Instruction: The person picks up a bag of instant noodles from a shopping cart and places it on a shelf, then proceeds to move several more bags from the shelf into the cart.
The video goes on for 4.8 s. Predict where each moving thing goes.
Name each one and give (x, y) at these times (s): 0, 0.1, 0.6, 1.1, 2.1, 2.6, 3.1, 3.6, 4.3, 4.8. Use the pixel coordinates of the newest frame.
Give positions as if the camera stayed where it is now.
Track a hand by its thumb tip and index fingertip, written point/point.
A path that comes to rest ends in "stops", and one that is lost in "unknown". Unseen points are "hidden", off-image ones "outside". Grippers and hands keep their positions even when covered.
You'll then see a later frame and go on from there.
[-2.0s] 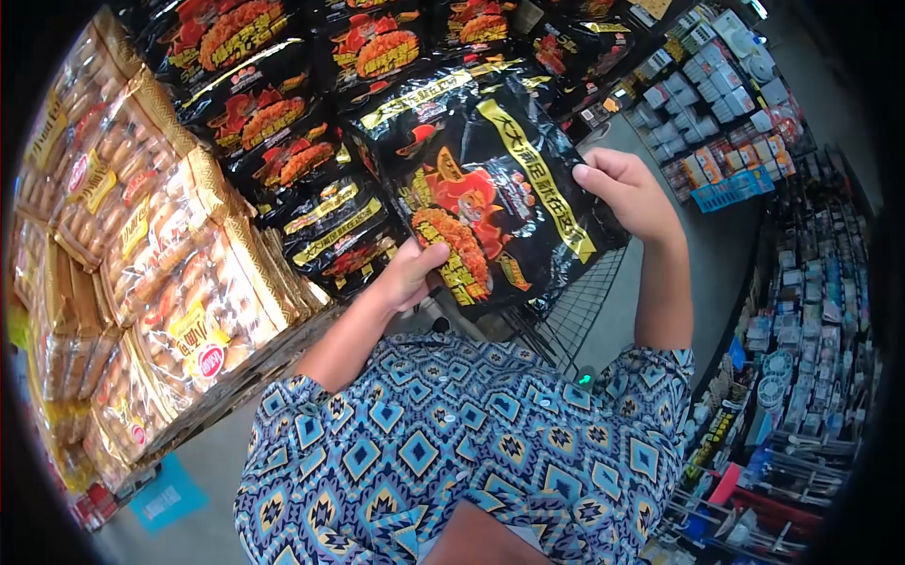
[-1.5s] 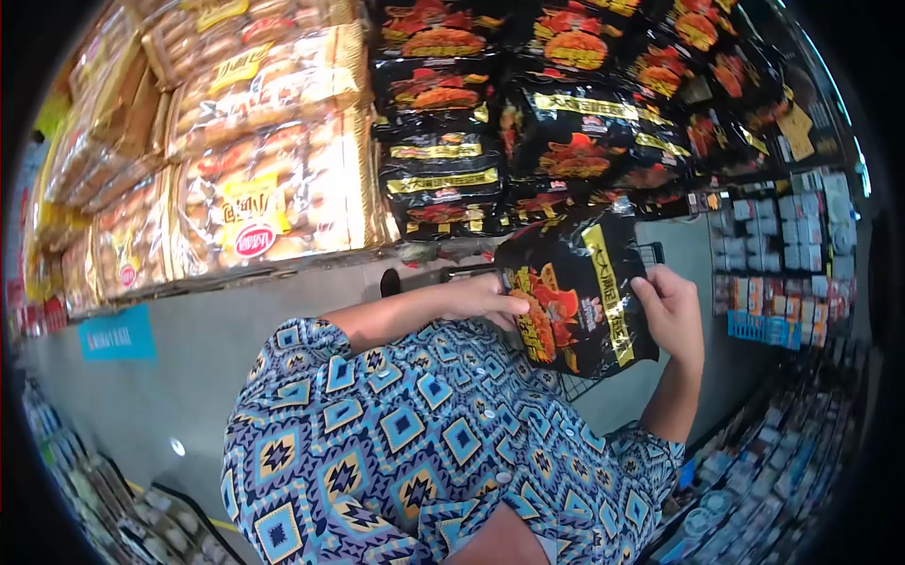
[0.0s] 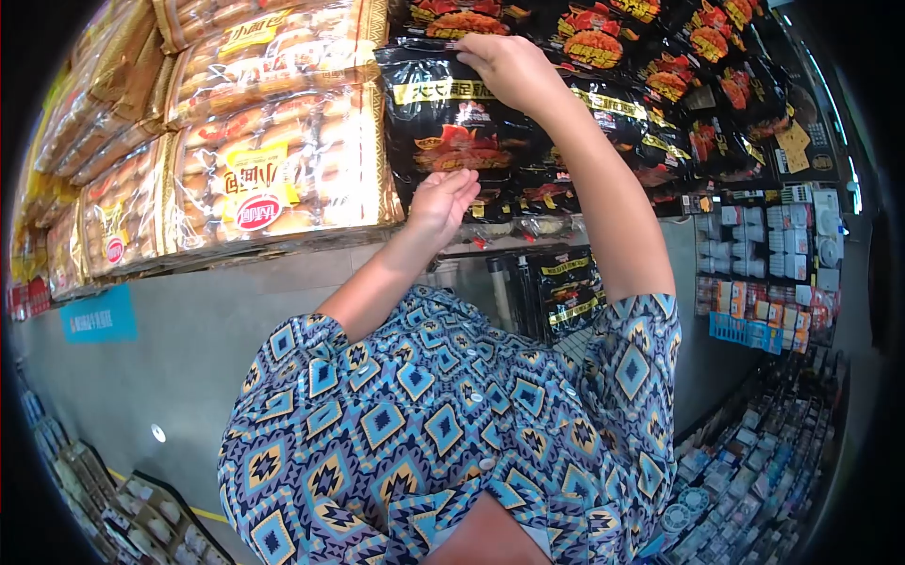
black instant noodle bag: hidden hidden hidden hidden (580, 319) (581, 317) (582, 319) (646, 326) (638, 264) (635, 268)
left hand: (462, 169)/(462, 169) (462, 177)/(463, 172) (447, 187)/(443, 171) (490, 234)/(498, 238) (408, 263)/(400, 268) (403, 266)/(394, 272) (407, 264)/(401, 268) (469, 227)/(468, 228) (569, 261)/(576, 248) (563, 271)/(567, 256)
right hand: (461, 58)/(462, 49) (459, 66)/(458, 57) (500, 71)/(499, 61) (482, 118)/(480, 101) (579, 350)/(575, 353) (576, 323)/(571, 330) (579, 324)/(577, 329) (639, 332)/(638, 334) (688, 255)/(678, 259) (675, 260)/(671, 258)

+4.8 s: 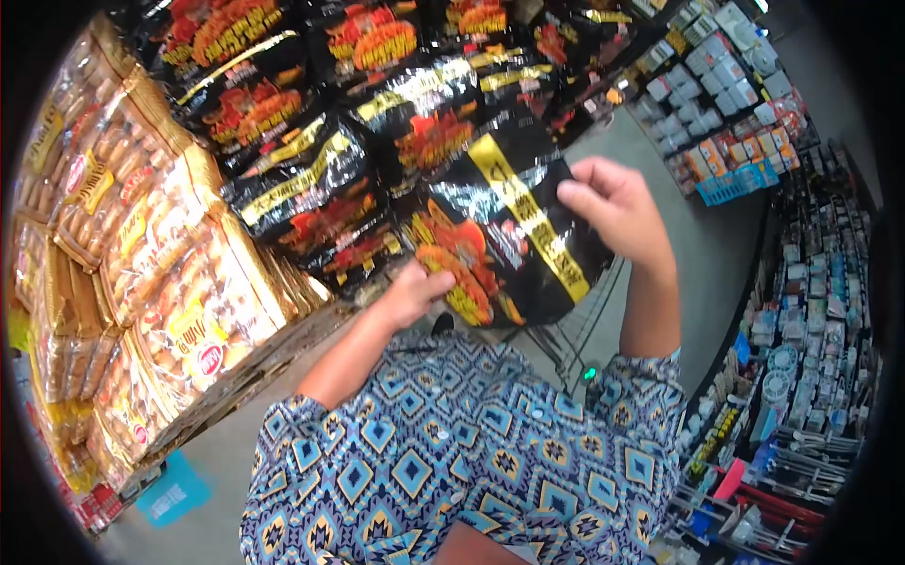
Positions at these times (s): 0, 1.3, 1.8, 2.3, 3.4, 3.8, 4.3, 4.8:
black instant noodle bag: (506, 233) outside (526, 13) (521, 20) (535, 24) (534, 21) (514, 33) (514, 33)
left hand: (450, 275)/(466, 250) (474, 76)/(428, 31) (487, 66)/(451, 32) (482, 67)/(466, 54) (498, 70)/(482, 43) (506, 66)/(489, 26) (507, 218)/(516, 198) (474, 308)/(477, 302)
right hand: (563, 189)/(561, 188) outside outside outside (514, 91)/(575, 65) (510, 83)/(577, 62) (638, 196)/(638, 192) (541, 268)/(540, 276)

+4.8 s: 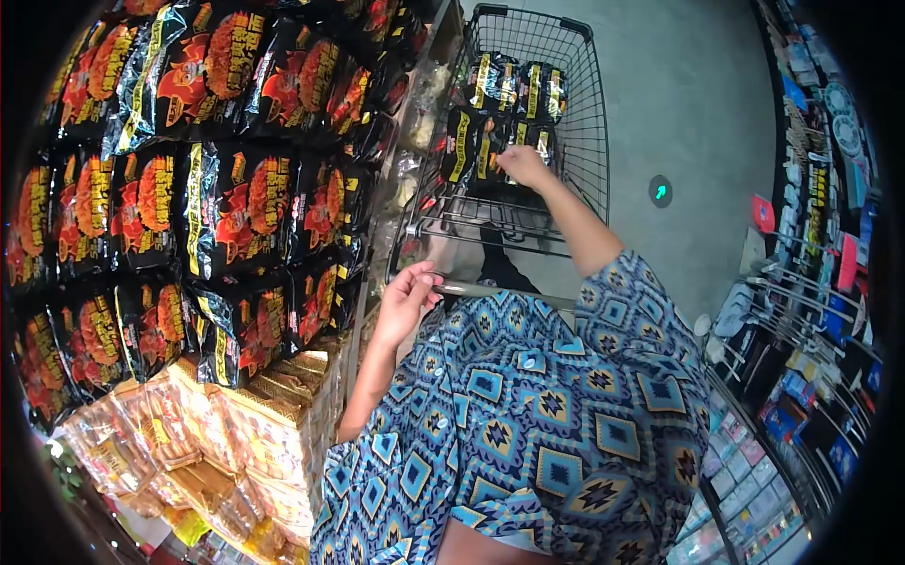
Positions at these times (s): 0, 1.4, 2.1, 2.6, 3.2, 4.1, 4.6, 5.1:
black instant noodle bag: (472, 147) (456, 151) (418, 192) (276, 227) (140, 241) (161, 205) (164, 207) (152, 225)
left hand: (428, 278)/(432, 265) (372, 280)/(402, 217) (380, 327)/(385, 268) (278, 323)/(247, 289) (182, 296)/(162, 303) (195, 263)/(186, 260) (198, 264)/(186, 259) (193, 290)/(170, 292)
right hand: (495, 160)/(502, 165) (425, 101)/(504, 100) (330, 188)/(367, 172) (180, 303)/(173, 283) (81, 270)/(82, 257) (145, 156)/(155, 125) (148, 140)/(160, 117) (195, 94)/(216, 83)

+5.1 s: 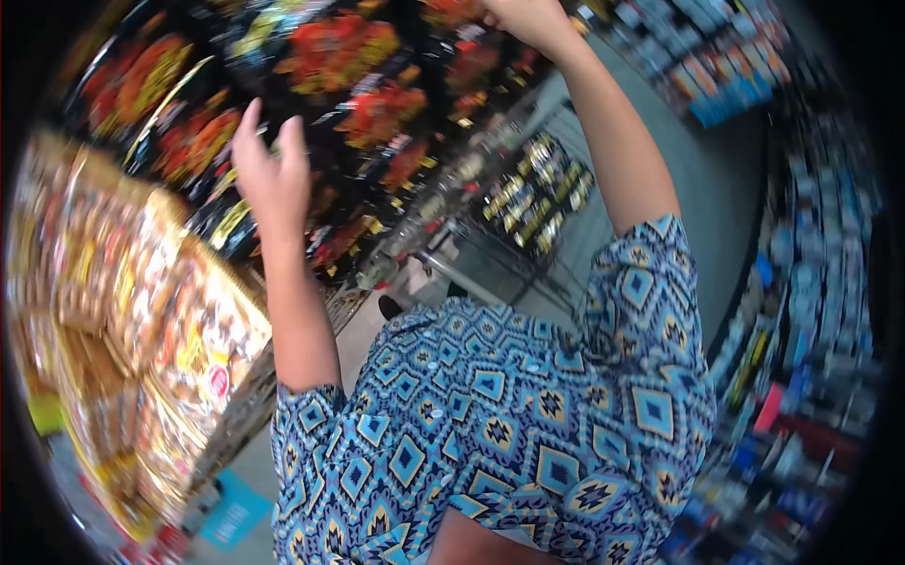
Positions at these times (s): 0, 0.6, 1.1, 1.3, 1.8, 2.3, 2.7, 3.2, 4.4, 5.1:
black instant noodle bag: (532, 226) (532, 226) (547, 234) (552, 237) (553, 238) (552, 234) (556, 226) (536, 204) (340, 253) (197, 154)
left hand: (291, 119)/(258, 104) (455, 284)/(459, 279) (478, 293)/(478, 285) (480, 295)/(480, 286) (482, 293)/(481, 283) (485, 291)/(486, 281) (476, 295)/(476, 284) (420, 266)/(425, 254) (365, 328)/(368, 276) (239, 187)/(252, 180)
right hand: outside/(478, 1) (561, 255)/(563, 267) (546, 237)/(547, 241) (544, 234)/(551, 242) (554, 243)/(557, 245) (553, 244)/(554, 242) (561, 232)/(563, 236) (549, 214)/(560, 224) (298, 187)/(303, 175) (153, 101)/(162, 91)

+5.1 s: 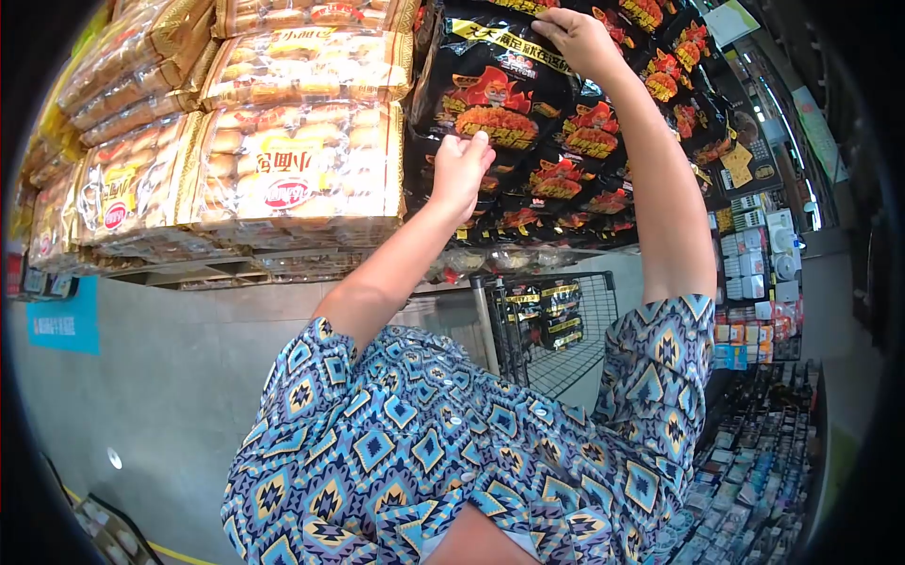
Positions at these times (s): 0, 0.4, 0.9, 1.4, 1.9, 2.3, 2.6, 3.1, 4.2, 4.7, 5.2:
black instant noodle bag: (495, 82) (491, 85) (490, 89) (497, 89) (514, 96) (567, 110) stops
black instant noodle bag: (523, 302) (523, 302) (523, 302) (523, 302) (523, 302) (523, 302) (523, 302) (523, 302) (516, 309) (567, 323) (638, 295)
left hand: (481, 133)/(480, 138) (493, 138)/(487, 136) (482, 137)/(479, 139) (446, 116)/(407, 84) (471, 113)/(414, 76) (460, 287)/(459, 290) (437, 308)/(434, 316) (502, 332)/(498, 331) (493, 340)/(489, 339) (506, 316)/(505, 317) (584, 237)/(609, 270)
right hand: (539, 28)/(545, 32) (526, 37)/(526, 29) (532, 56)/(536, 46) (530, 102)/(553, 45) (560, 87)/(578, 45) (620, 235)/(618, 231) (562, 341)/(560, 342) (518, 335)/(513, 341) (517, 311)/(511, 317) (573, 323)/(568, 332) (683, 296)/(673, 286)

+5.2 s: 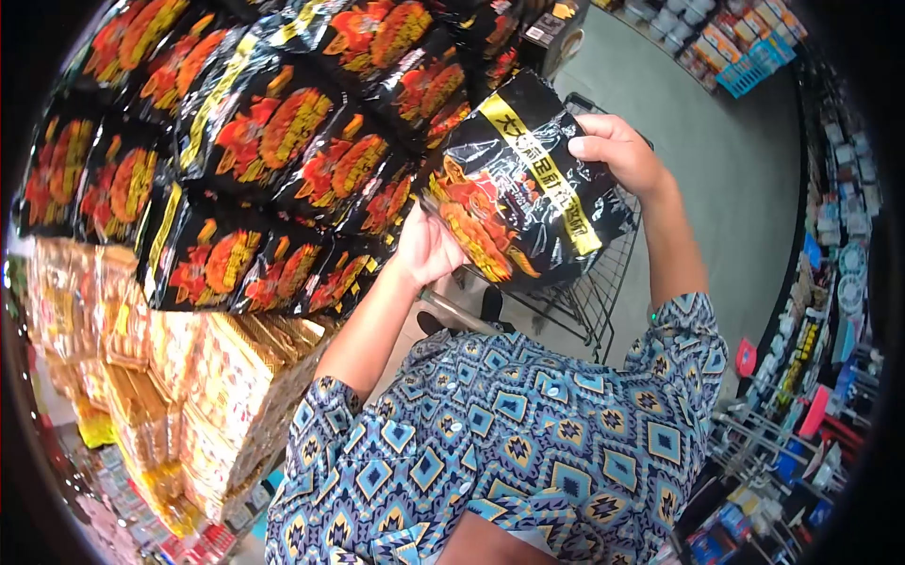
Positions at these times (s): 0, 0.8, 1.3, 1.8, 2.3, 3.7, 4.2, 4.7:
black instant noodle bag: (526, 186) (429, 250) (342, 199) outside outside outside outside outside
left hand: (424, 185)/(482, 183) (395, 257)/(418, 239) (346, 257)/(310, 201) (231, 38)/(201, 32) outside outside outside (510, 145)/(514, 130)
right hand: (573, 147)/(550, 145) (469, 211)/(463, 201) (351, 116)/(345, 107) unknown

